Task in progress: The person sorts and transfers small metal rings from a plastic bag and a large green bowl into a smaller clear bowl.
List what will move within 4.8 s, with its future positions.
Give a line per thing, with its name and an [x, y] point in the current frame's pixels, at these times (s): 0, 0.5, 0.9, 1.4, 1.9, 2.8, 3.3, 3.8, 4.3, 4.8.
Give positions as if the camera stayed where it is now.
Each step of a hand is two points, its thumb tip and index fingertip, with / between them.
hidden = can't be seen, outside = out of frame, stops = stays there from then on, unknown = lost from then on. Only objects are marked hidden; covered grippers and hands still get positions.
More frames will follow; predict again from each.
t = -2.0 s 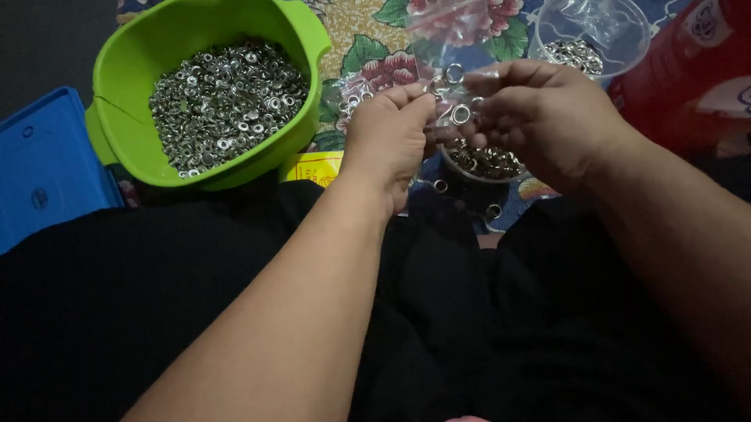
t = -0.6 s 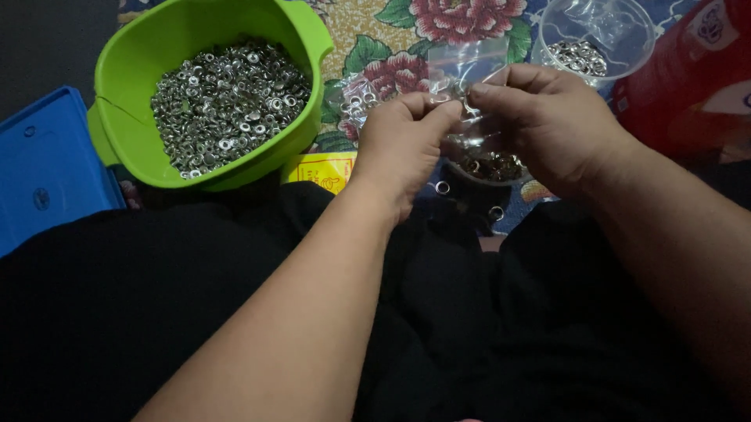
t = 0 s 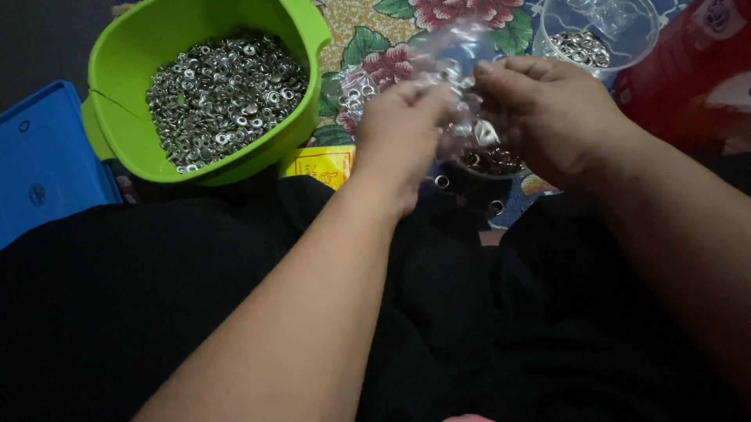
small clear zip bag of metal rings: [455, 89] [423, 75] [425, 95] [419, 134] [431, 129] [424, 134] stops
left hand: [447, 97]/[458, 92] [418, 79]/[429, 81] [424, 91]/[431, 90] [434, 125]/[427, 121] [441, 140]/[435, 117] [434, 137]/[429, 121] [431, 141]/[428, 121] [429, 140]/[424, 125] [437, 144]/[428, 127] [438, 135]/[428, 122]
right hand: [487, 73]/[474, 86] [469, 104]/[459, 89] [464, 131]/[445, 96] [480, 134]/[480, 130] [465, 98]/[462, 90] [477, 110]/[478, 97] [480, 92]/[466, 81] [473, 133]/[478, 125] [470, 135]/[469, 130] [447, 119]/[441, 110]

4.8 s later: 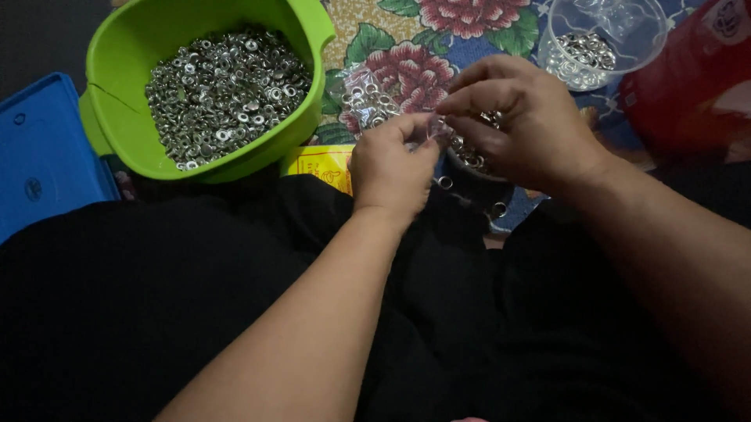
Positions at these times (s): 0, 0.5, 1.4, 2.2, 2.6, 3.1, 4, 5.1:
small clear zip bag of metal rings: [429, 138] [427, 133] [427, 143] [429, 134] [424, 141] [428, 144] [424, 124] [440, 127]
left hand: [442, 139]/[432, 126] [434, 139]/[429, 126] [435, 148]/[437, 130] [437, 136]/[431, 122] [436, 142]/[439, 120] [436, 153]/[450, 116] [449, 142]/[430, 82] [458, 155]/[438, 95]
right hand: [452, 123]/[446, 115] [466, 143]/[461, 120] [458, 140]/[444, 129] [474, 108]/[474, 105] [439, 141]/[428, 136] [441, 152]/[436, 145] [484, 146]/[493, 111] [458, 112]/[446, 94]

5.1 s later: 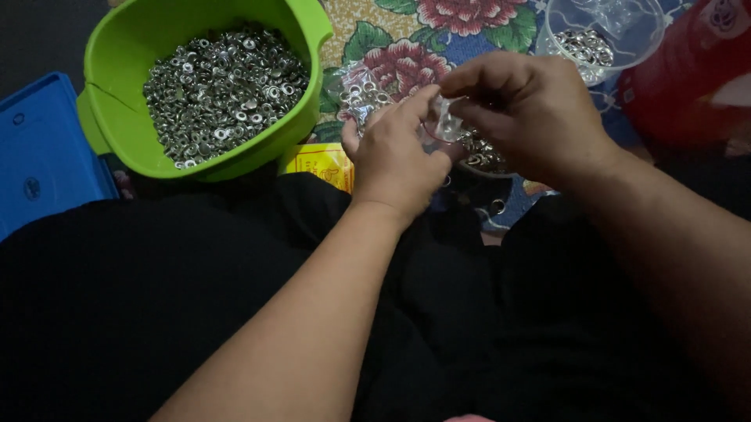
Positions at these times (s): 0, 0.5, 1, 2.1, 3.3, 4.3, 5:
left hand: [457, 152]/[437, 92] [445, 139]/[421, 83] [445, 141]/[428, 87] [444, 146]/[422, 91] [445, 145]/[423, 93] [448, 151]/[431, 94] [445, 150]/[434, 96]
right hand: [458, 107]/[446, 90] [477, 130]/[479, 131] [460, 88]/[452, 83] [485, 139]/[485, 132] [489, 157]/[488, 133] [499, 64]/[483, 73] [485, 88]/[478, 62]

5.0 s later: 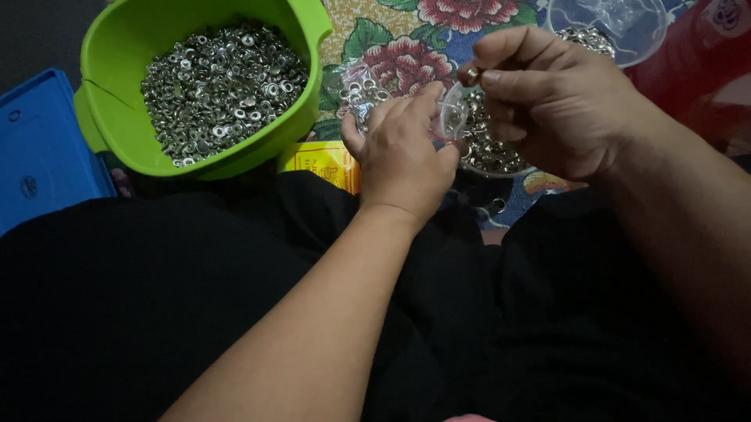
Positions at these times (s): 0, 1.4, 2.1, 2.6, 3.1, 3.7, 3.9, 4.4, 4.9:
right hand: [490, 80]/[483, 53] [483, 96]/[456, 59] [457, 101]/[445, 78] [478, 141]/[480, 136] [493, 84]/[473, 61] [474, 91]/[470, 90] [463, 100]/[447, 94] [493, 117]/[489, 99] [467, 94]/[453, 90]

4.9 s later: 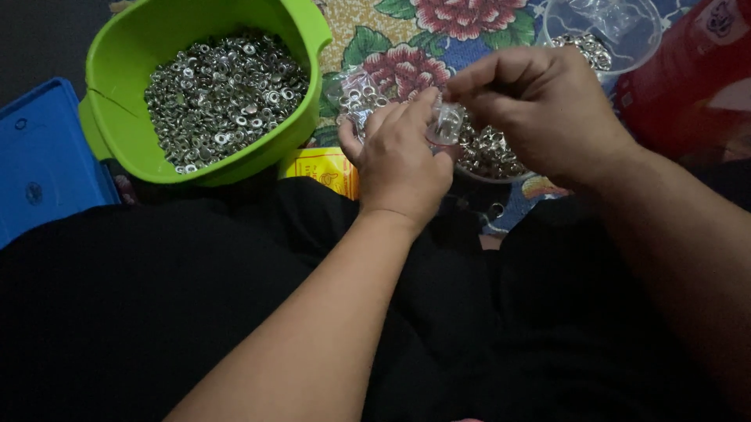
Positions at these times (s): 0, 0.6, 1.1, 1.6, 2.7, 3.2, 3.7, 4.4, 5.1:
small clear zip bag of metal rings: [445, 124] [441, 126] [441, 127] [446, 124] [441, 98] [456, 136] [457, 150] [386, 95] [386, 95]
left hand: [446, 149]/[433, 95] [447, 151]/[431, 97] [447, 149]/[432, 96] [453, 151]/[435, 94] [408, 59]/[411, 41] [452, 101]/[451, 94] [448, 116]/[456, 122] [378, 142]/[375, 144] [410, 169]/[409, 176]
right hand: [465, 98]/[451, 94] [486, 111]/[475, 96] [488, 102]/[481, 88] [471, 99]/[468, 86] [466, 107]/[463, 98] [477, 89]/[467, 94] [468, 115]/[462, 119] [492, 139]/[493, 117] [487, 155]/[490, 143]

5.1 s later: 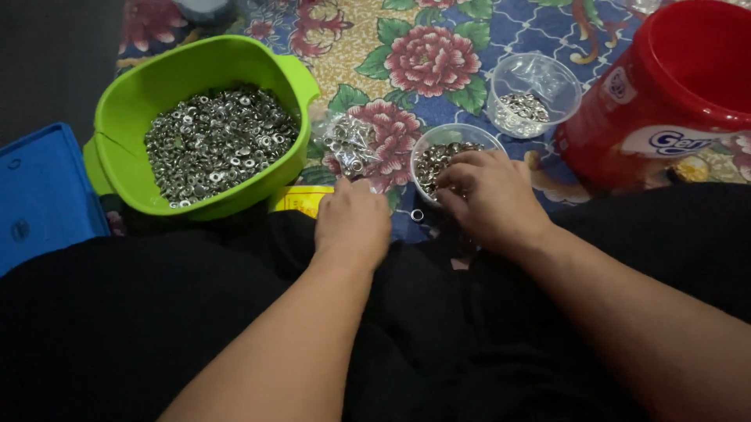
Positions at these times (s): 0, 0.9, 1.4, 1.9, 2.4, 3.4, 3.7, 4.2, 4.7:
left hand: [373, 209]/[372, 214] [366, 200]/[368, 209] [355, 206]/[360, 214] [363, 206]/[368, 205] [354, 206]/[355, 211] [350, 204]/[349, 211] [352, 201]/[340, 204] [356, 199]/[356, 210] [351, 196]/[348, 207]

